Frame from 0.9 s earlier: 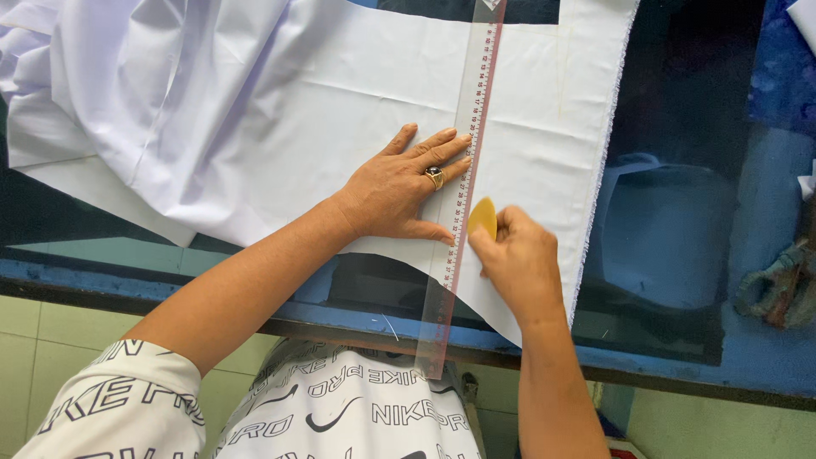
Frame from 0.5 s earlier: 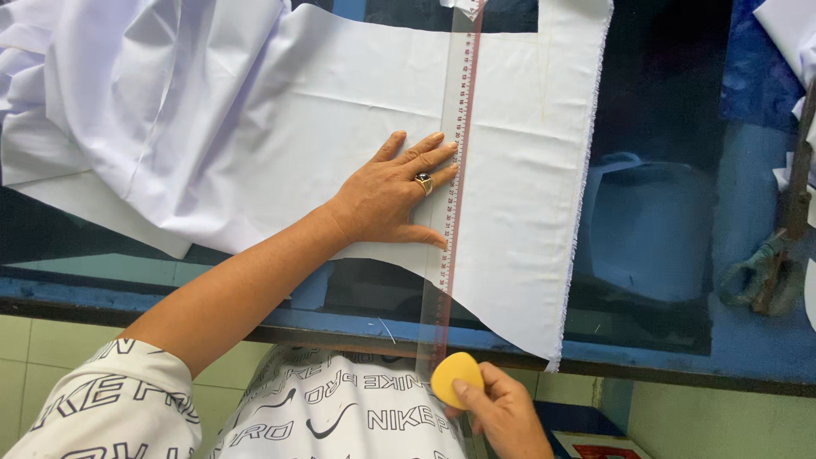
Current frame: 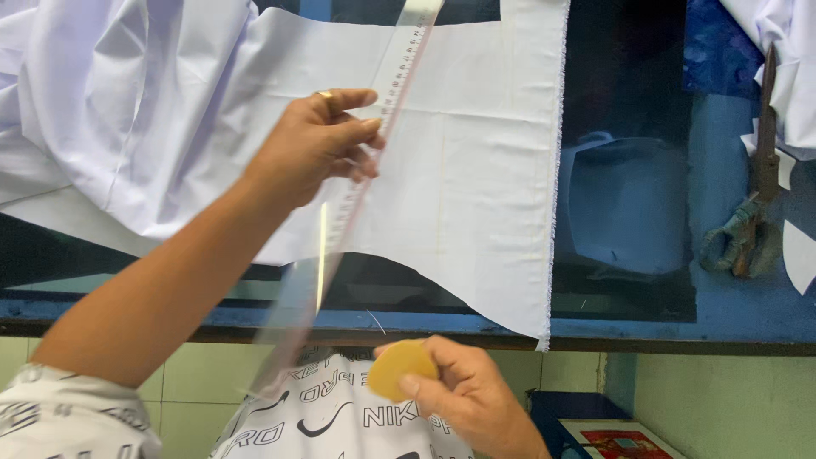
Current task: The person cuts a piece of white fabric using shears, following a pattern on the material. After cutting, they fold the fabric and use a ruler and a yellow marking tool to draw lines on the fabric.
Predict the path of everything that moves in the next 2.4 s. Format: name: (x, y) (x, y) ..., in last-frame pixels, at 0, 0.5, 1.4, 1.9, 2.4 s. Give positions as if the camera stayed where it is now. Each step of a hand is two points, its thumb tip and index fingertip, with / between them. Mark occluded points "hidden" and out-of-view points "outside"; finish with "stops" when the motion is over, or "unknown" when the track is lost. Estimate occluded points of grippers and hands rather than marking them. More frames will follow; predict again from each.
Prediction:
clear ruler with red edge: (348, 194) (292, 202) (299, 205) (296, 201) (294, 201)
yellow tailor's chalk: (402, 370) (477, 290) (464, 291) (514, 241) (496, 240)
left hand: (374, 133)/(372, 107) (350, 206)/(318, 197) (363, 208)/(326, 199) (359, 208)/(330, 196) (356, 208)/(330, 196)
right hand: (408, 383)/(387, 363) (480, 301)/(468, 294) (467, 300)/(457, 296) (508, 252)/(513, 259) (496, 251)/(499, 258)

